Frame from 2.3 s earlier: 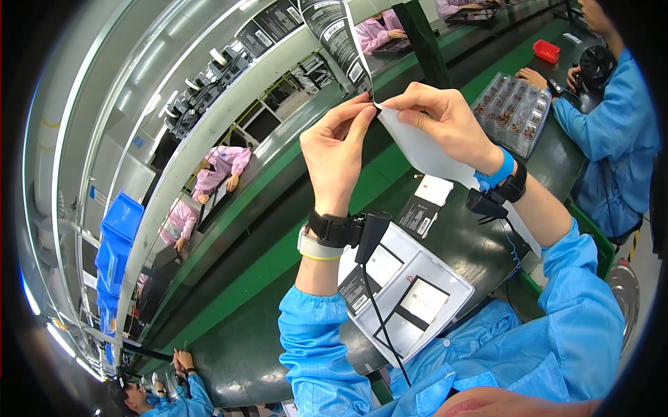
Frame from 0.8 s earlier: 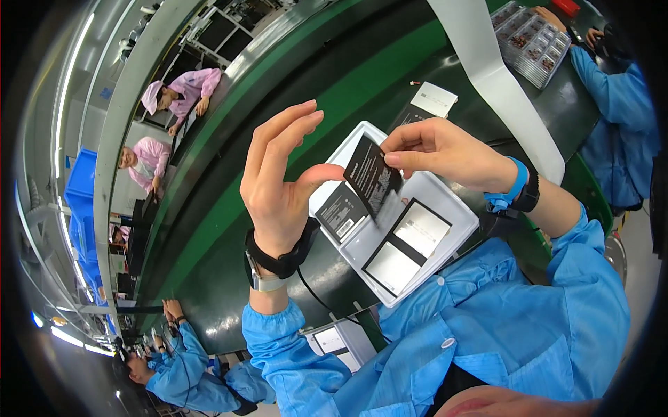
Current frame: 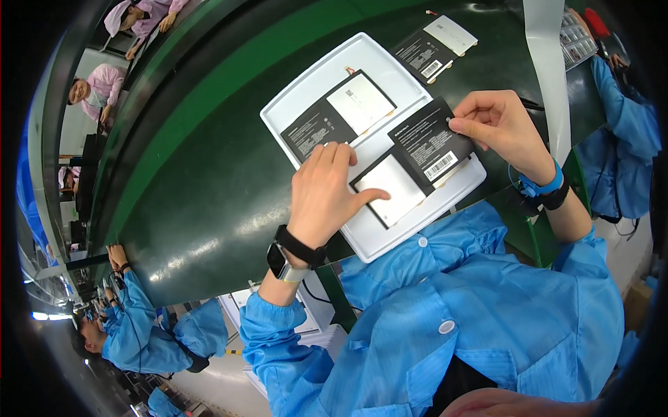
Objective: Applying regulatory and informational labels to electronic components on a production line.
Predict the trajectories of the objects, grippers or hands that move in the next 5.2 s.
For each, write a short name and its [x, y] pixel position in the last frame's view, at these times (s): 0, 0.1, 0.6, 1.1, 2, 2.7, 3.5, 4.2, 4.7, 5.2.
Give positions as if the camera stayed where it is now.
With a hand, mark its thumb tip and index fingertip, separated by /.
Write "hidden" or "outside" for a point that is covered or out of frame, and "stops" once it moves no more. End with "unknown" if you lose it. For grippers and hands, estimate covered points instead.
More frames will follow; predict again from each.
white plastic tray with two batteries: [374, 144] [374, 144] [374, 144] [374, 144] [374, 144] [374, 144] [374, 144] [374, 144] [374, 144] [312, 181]
black barcode label: [430, 142] [427, 150] [399, 185] [397, 189] [397, 188] [390, 185] [385, 193] [385, 193] [385, 193] [356, 228]
left hand: [378, 196]/[351, 163] [377, 192]/[353, 165] [354, 222]/[354, 195] [350, 228]/[356, 195] [353, 230]/[360, 194] [381, 253]/[390, 223] [381, 261]/[392, 231] [376, 257]/[389, 229] [342, 227]/[310, 191] [319, 282]/[284, 265]
right hand: [451, 124]/[454, 127] [443, 134]/[447, 137] [413, 169]/[418, 171] [413, 174]/[418, 176] [410, 172]/[415, 174] [408, 167]/[416, 172] [394, 248]/[380, 183] [426, 247]/[399, 201] [465, 161]/[462, 118] [435, 147]/[406, 119]

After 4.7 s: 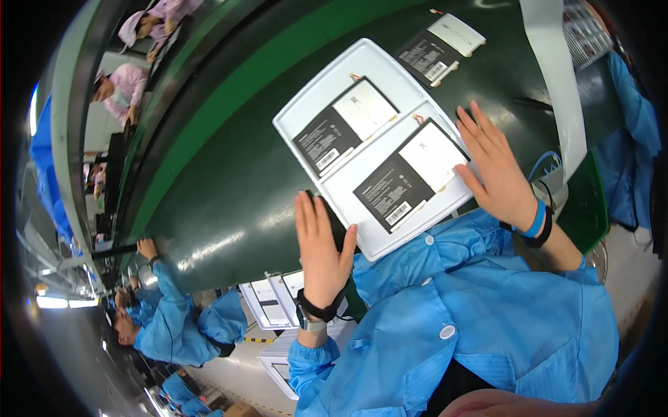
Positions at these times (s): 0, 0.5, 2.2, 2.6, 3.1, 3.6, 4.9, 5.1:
white plastic tray with two batteries: [373, 144] [321, 184] [327, 373] [327, 373] [327, 373] [327, 373] hidden hidden
white plastic tray with two batteries: [282, 298] [282, 298] [282, 298] [282, 298] [296, 291] [292, 316] [419, 94] [429, 95]
black barcode label: [394, 192] [358, 230] [349, 382] [349, 382] [349, 382] [349, 382] hidden hidden
left hand: [348, 227]/[318, 195] [326, 277]/[295, 261] [358, 399]/[339, 402] [326, 328]/[309, 327] [316, 317]/[319, 315] [324, 339]/[321, 334] [371, 160]/[353, 161] [373, 154]/[354, 157]
right hand: [466, 166]/[462, 123] [430, 155]/[399, 129] [322, 241]/[317, 237] [327, 234]/[323, 232] [319, 236]/[315, 237] [313, 251]/[308, 252] [514, 136]/[504, 104] [548, 37]/[538, 26]

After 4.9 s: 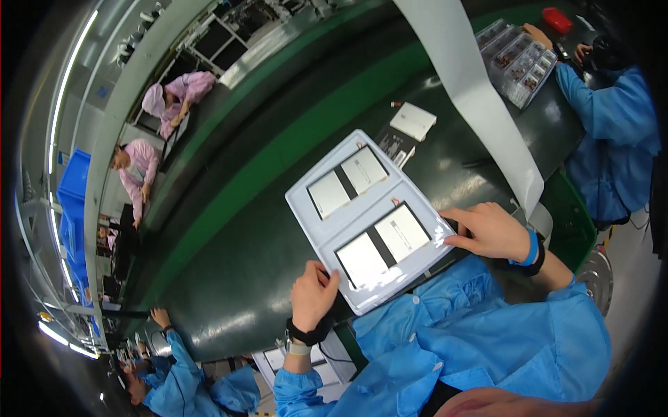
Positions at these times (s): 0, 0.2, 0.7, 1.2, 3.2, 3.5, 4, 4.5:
black barcode label: hidden outside outside hidden [428, 95] [388, 108] [346, 190] [343, 219]
long backing strip of black labels: [468, 83] [468, 83] [400, 2] [557, 96] [431, 125] [418, 105] [408, 132] [408, 132]
left hand: [337, 274]/[323, 275] [336, 270]/[323, 273] [308, 50]/[299, 35] outside [427, 141]/[432, 117] [357, 109]/[362, 101] [313, 178]/[310, 170] [317, 218]/[302, 198]
right hand: [450, 239]/[440, 211] [460, 146]/[453, 135] outside unknown

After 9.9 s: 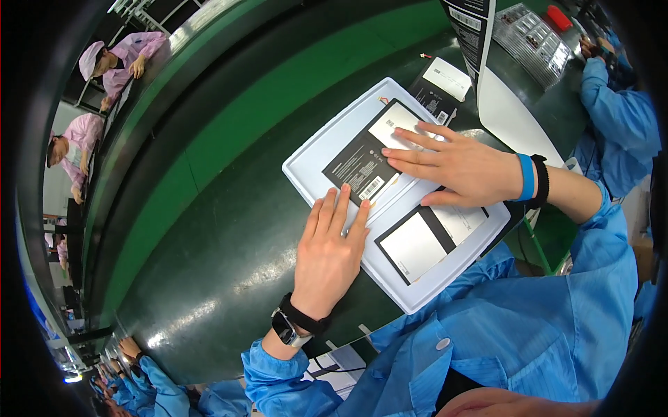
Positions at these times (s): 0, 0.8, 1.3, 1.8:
long backing strip of black labels: [485, 78] [485, 78] [473, 59] [464, 41]
left hand: [363, 231]/[367, 203] [357, 229]/[363, 204] [390, 162]/[406, 120] [450, 95]/[466, 17]
right hand: [426, 205]/[393, 162] [517, 85]/[521, 76] [464, 64]/[473, 56] [505, 120]/[482, 72]

